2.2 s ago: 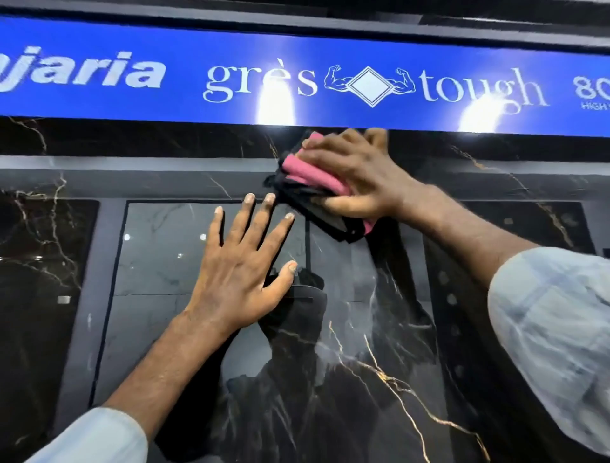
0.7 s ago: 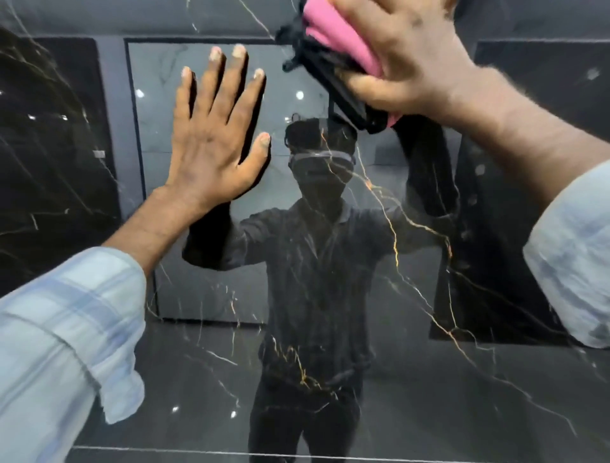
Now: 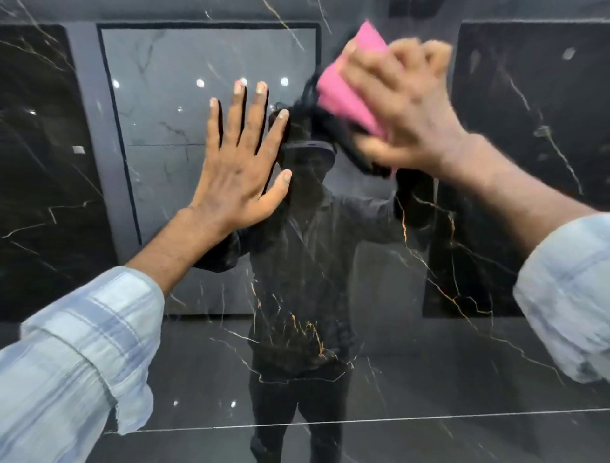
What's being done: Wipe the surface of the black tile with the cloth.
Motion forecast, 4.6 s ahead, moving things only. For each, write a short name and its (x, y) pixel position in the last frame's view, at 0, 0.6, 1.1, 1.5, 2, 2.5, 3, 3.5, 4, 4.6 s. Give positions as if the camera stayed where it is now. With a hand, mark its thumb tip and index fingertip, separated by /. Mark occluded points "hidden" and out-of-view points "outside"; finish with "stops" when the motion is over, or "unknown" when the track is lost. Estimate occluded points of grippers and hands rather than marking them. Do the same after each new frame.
pink and black cloth: (353, 94) (369, 115) (321, 234) (318, 295) (320, 332) (405, 364) (394, 385) (359, 396) (352, 397) (297, 395)
left hand: (281, 166)/(272, 106) (280, 204)/(271, 144) (276, 256)/(268, 198) (273, 290)/(265, 238) (268, 323)/(265, 271) (275, 337)/(266, 285) (271, 339)/(266, 291) (271, 339)/(266, 294) (272, 340)/(267, 294) (245, 329)/(240, 284)
right hand: (351, 132)/(345, 79) (354, 154)/(364, 98) (323, 261)/(315, 218) (323, 317)/(311, 281) (327, 345)/(323, 312) (387, 352)/(433, 352) (379, 374)/(417, 380) (339, 390)/(372, 376) (329, 406)/(344, 379) (303, 407)/(296, 378)

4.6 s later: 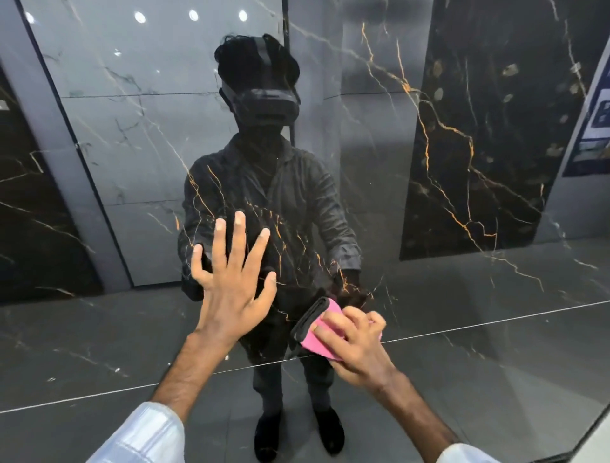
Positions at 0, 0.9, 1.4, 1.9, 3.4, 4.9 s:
pink and black cloth: (324, 328) (307, 308) (307, 254) (339, 167) (319, 74) outside
left hand: (270, 274)/(261, 230) (269, 278)/(262, 233) (245, 203)/(233, 153) (247, 202)/(235, 153) (236, 63)/outside outside
right hand: (331, 338)/(322, 314) (316, 312)/(300, 303) (322, 255)/(308, 227) (337, 190)/(333, 143) (329, 85)/(312, 11) outside

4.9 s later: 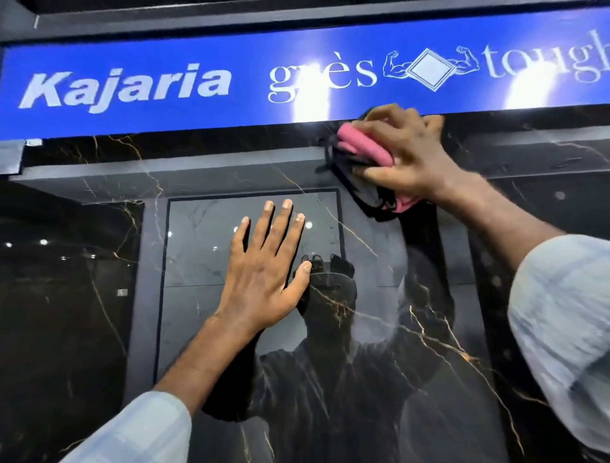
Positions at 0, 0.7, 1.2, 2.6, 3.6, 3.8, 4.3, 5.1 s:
pink and black cloth: (367, 158) (331, 155) (298, 171) (289, 188) (276, 294) (278, 282) (257, 367) (304, 387)
left hand: (302, 260)/(292, 213) (259, 247)/(248, 201) (237, 256)/(227, 210) (237, 258)/(225, 212) (215, 358)/(209, 300) (215, 359)/(209, 302) (208, 371)/(202, 313) (196, 447)/(196, 384)
right hand: (362, 171)/(352, 128) (333, 162)/(323, 122) (296, 188)/(285, 145) (288, 205)/(282, 157) (279, 317)/(261, 270) (273, 303)/(273, 254) (260, 402)/(254, 344) (282, 437)/(292, 376)

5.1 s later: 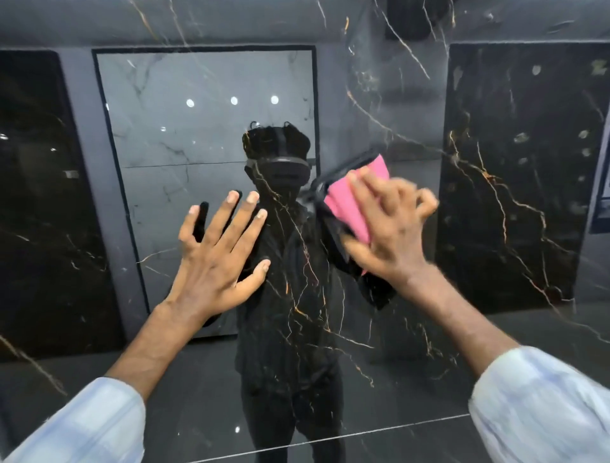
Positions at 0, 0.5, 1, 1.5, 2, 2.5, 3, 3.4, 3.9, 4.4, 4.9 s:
pink and black cloth: (355, 202) (333, 283) (335, 327) (339, 367) (390, 362) (335, 400) (340, 390) (336, 391) (359, 333) (314, 323) (269, 365)
left hand: (260, 256)/(253, 207) (263, 299)/(258, 254) (263, 299)/(255, 254) (258, 338)/(259, 297) (225, 391)/(227, 340) (225, 390)/(228, 345) (208, 380)/(203, 338) (210, 372)/(199, 327) (216, 370)/(202, 327) (205, 367)/(200, 325) (208, 322)/(193, 275)
right hand: (336, 241)/(344, 194) (327, 302)/(330, 260) (333, 355)/(326, 324) (330, 389)/(335, 347) (368, 367)/(410, 346) (324, 384)/(360, 390) (321, 400)/(355, 371) (307, 399)/(343, 368) (342, 335)/(383, 309) (306, 331)/(325, 288) (270, 380)/(256, 344)

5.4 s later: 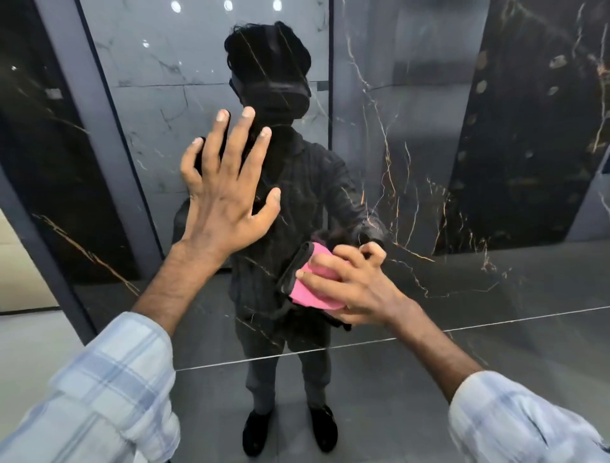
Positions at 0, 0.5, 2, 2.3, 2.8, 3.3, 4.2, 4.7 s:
pink and black cloth: (315, 279) (315, 224) outside outside outside outside outside outside
left hand: (269, 182)/(254, 125) (257, 129)/(240, 58) outside outside outside outside outside outside
right hand: (322, 281)/(310, 248) (321, 243)/(306, 203) (322, 15)/outside outside outside outside outside outside

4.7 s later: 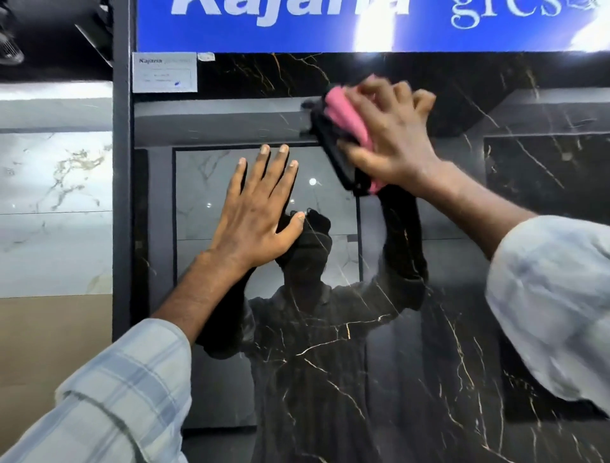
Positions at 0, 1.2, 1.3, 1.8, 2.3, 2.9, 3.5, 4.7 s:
pink and black cloth: (350, 132) (361, 304) (375, 297) (348, 429) outside outside outside outside
left hand: (298, 212)/(286, 161) (282, 342)/(276, 284) (281, 353)/(276, 297) (284, 411)/(283, 352) outside/(284, 425) outside/(283, 432) outside/(281, 431) outside/(201, 460)
right hand: (342, 144)/(349, 94) (359, 323)/(353, 275) (363, 333)/(367, 280) (349, 452)/(337, 402) outside outside outside outside

